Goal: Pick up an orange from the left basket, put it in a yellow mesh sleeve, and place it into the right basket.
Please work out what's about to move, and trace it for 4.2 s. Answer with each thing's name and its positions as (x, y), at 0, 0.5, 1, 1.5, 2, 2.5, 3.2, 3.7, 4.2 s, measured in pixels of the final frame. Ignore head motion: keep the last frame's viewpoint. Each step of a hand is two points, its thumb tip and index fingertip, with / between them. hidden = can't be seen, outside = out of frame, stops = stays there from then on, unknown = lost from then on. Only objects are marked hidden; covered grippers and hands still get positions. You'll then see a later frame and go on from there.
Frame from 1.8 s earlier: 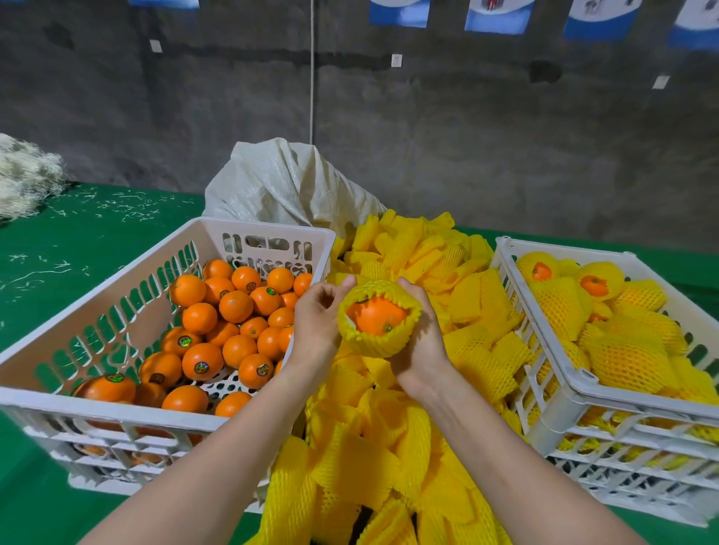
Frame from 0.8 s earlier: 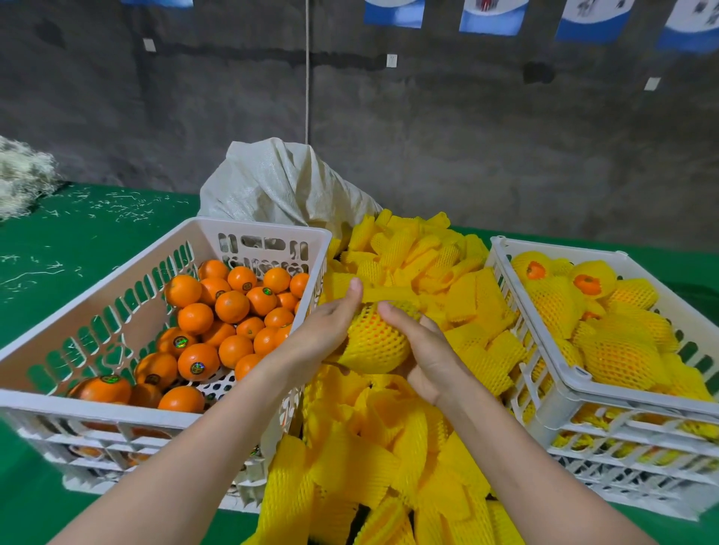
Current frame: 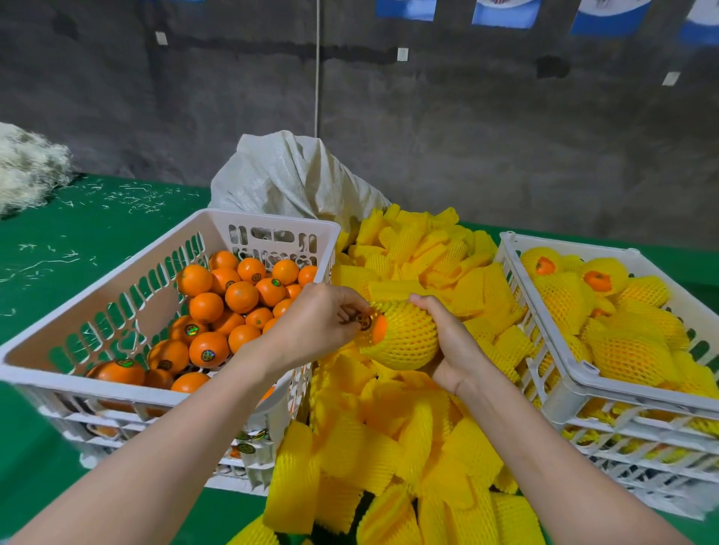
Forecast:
yellow mesh sleeve: (404, 334) (386, 354) (352, 391) (349, 386) (348, 377) (401, 356) (547, 282) (602, 289) (612, 296)
orange: (394, 331) (374, 356) (342, 389) (338, 386) (338, 377) (402, 356) (545, 286) (574, 285) (598, 284)
small fruit sticker: (365, 321) (324, 379) (277, 441) (251, 438) hidden hidden hidden hidden hidden
left hand: (360, 319)/(370, 304) (325, 369)/(332, 368) (270, 438)/(276, 443) (238, 435)/(240, 432) (256, 434)/(258, 456) (448, 362)/(430, 335) (528, 326)/(517, 274) (584, 359)/(586, 347) (389, 315)/(399, 310)
right hand: (404, 294)/(395, 300) (367, 314)/(362, 325) (331, 359)/(326, 374) (331, 358)/(330, 376) (339, 343)/(336, 359) (433, 307)/(423, 328) (562, 268)/(578, 266) (624, 265)/(670, 263) (456, 337)/(469, 312)

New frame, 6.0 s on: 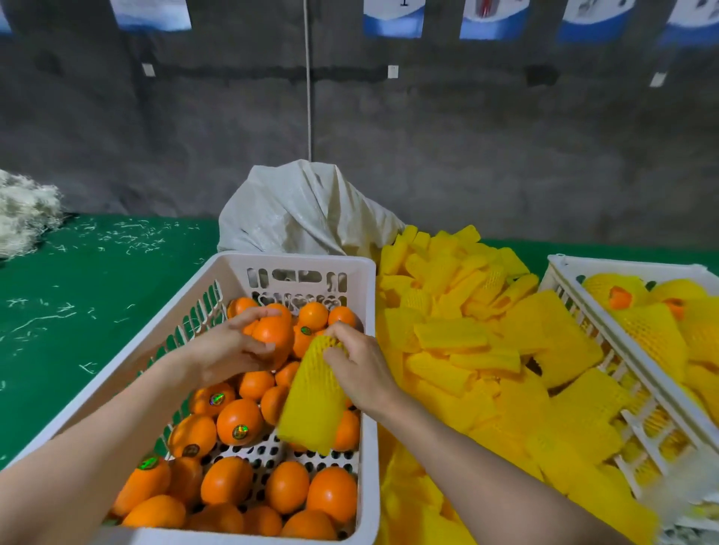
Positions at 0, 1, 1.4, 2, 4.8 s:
yellow mesh sleeve: (313, 396) (534, 443) (562, 439) (561, 414) (631, 378)
orange: (271, 336) (475, 377) (549, 400) (565, 419) (634, 380)
left hand: (278, 353)/(287, 314) (490, 363)/(482, 345) (535, 378)/(547, 364) (528, 366)/(556, 370) (584, 332)/(628, 352)
right hand: (321, 343)/(326, 355) (533, 376)/(520, 384) (581, 384)/(585, 398) (604, 361)/(576, 392) (612, 394)/(621, 341)

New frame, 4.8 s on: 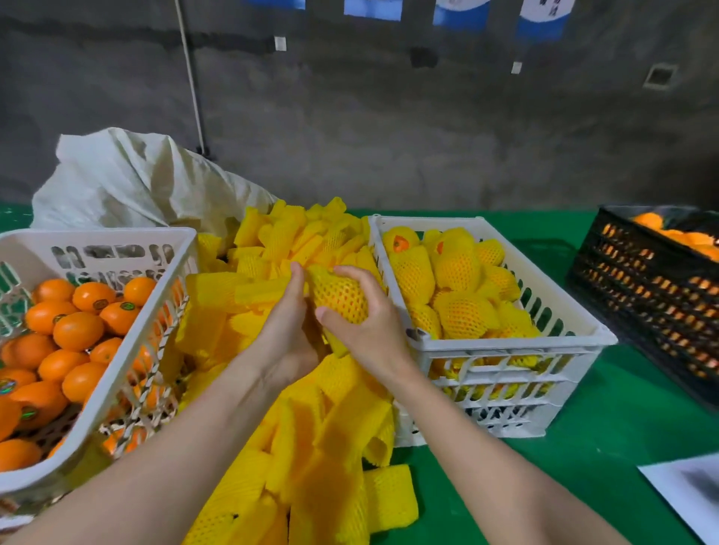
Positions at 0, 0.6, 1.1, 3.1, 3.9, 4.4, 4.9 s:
yellow mesh sleeve: (337, 299) (497, 286) hidden hidden hidden hidden hidden
orange: hidden hidden hidden hidden hidden (25, 413) (63, 363)
left hand: (305, 267)/(347, 281) (429, 325)/(421, 334) (390, 327)/(398, 319) (77, 312)/(77, 268) (100, 320)/(98, 281) (45, 362)/(70, 313) (31, 394)/(61, 328)
right hand: (309, 311)/(324, 270) (485, 284)/(501, 277) (454, 231)/(453, 225) (136, 300)/(126, 274) (126, 309)/(120, 275) (27, 418)/(5, 381) (2, 343)/(38, 344)

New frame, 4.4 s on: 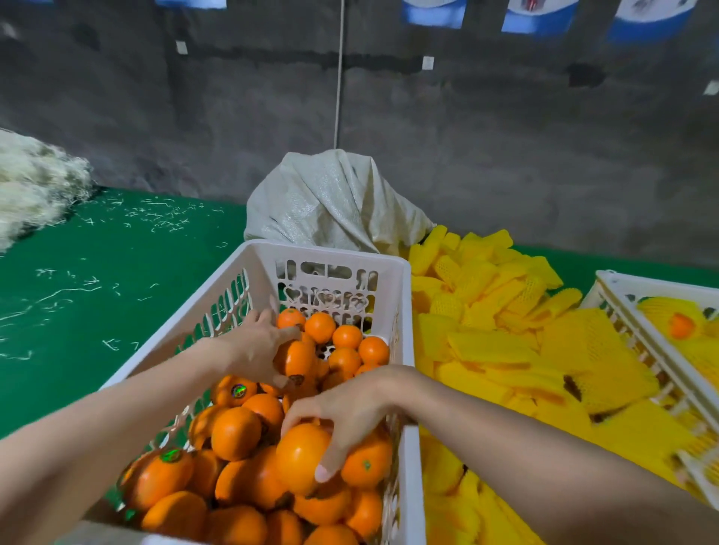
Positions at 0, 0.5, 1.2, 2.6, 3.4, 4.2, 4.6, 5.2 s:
orange: (306, 457) (394, 442) (528, 431) (556, 397) (597, 396) (567, 426) (553, 413) (567, 431)
yellow mesh sleeve: hidden hidden (515, 476) (579, 496) (619, 439) (581, 437) (554, 423) (566, 433)
left hand: (291, 387)/(304, 334) (324, 445)/(333, 367) (542, 450)/(485, 382) (518, 384)/(540, 386) (587, 387)/(539, 352) (531, 366)/(565, 380) (515, 356)/(548, 383) (510, 355)/(510, 417)
right hand: (317, 470)/(279, 410) (341, 402)/(360, 404) (490, 489)/(490, 476) (551, 421)/(529, 423) (620, 379)/(598, 382) (585, 366)/(580, 376) (551, 364)/(516, 378) (558, 364)/(506, 374)

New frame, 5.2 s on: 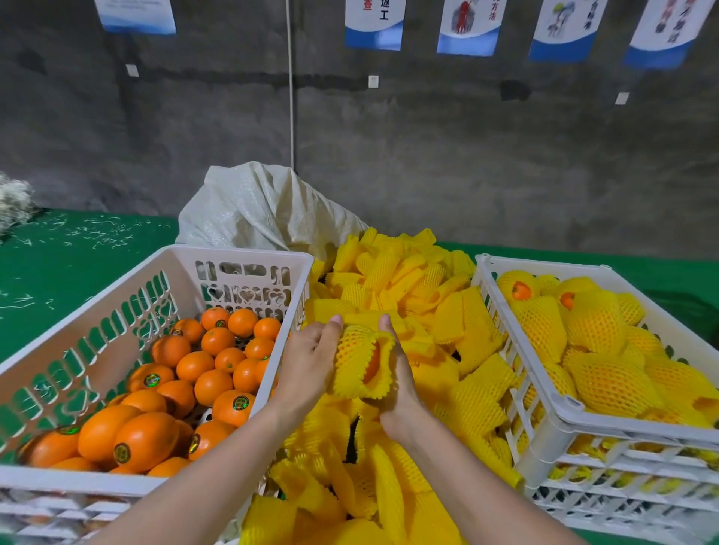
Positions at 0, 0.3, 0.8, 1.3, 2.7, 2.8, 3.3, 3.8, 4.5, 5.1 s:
orange: (366, 362) (368, 357) (363, 357) (355, 359) (663, 335) (660, 333) (667, 358) stops
yellow mesh sleeve: (361, 362) (361, 359) (361, 359) (354, 352) (659, 329) (658, 327) (663, 353) stops
yellow mesh sleeve: hidden hidden hidden hidden hidden hidden hidden (454, 421) (352, 374) (319, 388)
left hand: (339, 313)/(327, 356) (339, 308)/(339, 350) (353, 316)/(379, 333) (359, 331)/(361, 330) (574, 395)/(576, 389) (566, 394)/(573, 386) (421, 347)/(432, 347) (370, 381)/(378, 371) (371, 367)/(346, 367) (226, 455)/(214, 428)
right hand: (381, 318)/(346, 331) (375, 326)/(356, 322) (382, 327)/(376, 328) (376, 332)/(386, 309) (628, 348)/(659, 314) (633, 352)/(668, 315) (470, 392)/(466, 370) (464, 436)/(453, 399) (357, 343)/(359, 331) (327, 341)/(328, 337)

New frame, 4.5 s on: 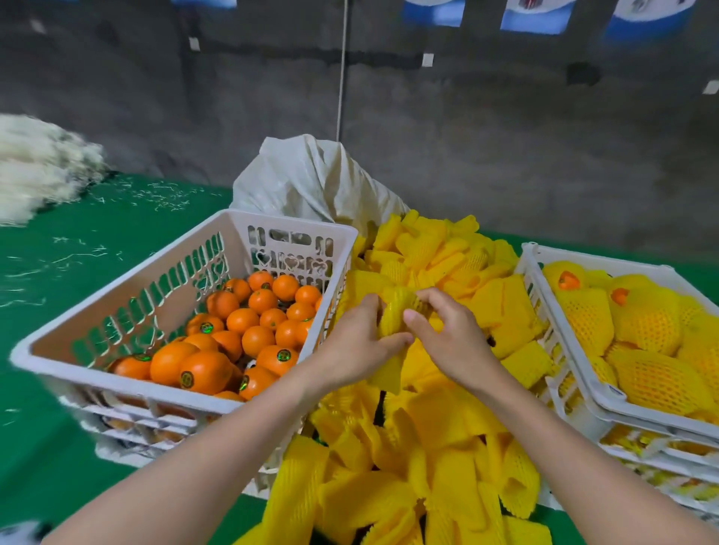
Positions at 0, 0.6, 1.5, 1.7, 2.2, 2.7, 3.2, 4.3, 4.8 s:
yellow mesh sleeve: (393, 335) (361, 345) (421, 358) (447, 373) (450, 404) (471, 376) (443, 352) (433, 349) (441, 344)
orange: hidden (259, 387) (365, 296) (398, 313) (427, 329) (426, 335) (440, 322) (428, 336) (438, 332)
left hand: (412, 331)/(389, 327) (270, 397)/(260, 373) (367, 293)/(375, 281) (412, 307)/(399, 293) (430, 321)/(430, 308) (457, 335)/(436, 312) (428, 309)/(442, 310) (407, 288)/(422, 304) (414, 298)/(422, 326)
right hand: (401, 307)/(403, 297) (372, 302)/(374, 299) (428, 311)/(413, 301) (445, 324)/(431, 323) (443, 355)/(437, 352) (460, 331)/(454, 331) (469, 315)/(463, 320) (454, 296)/(423, 316) (460, 301)/(439, 317)

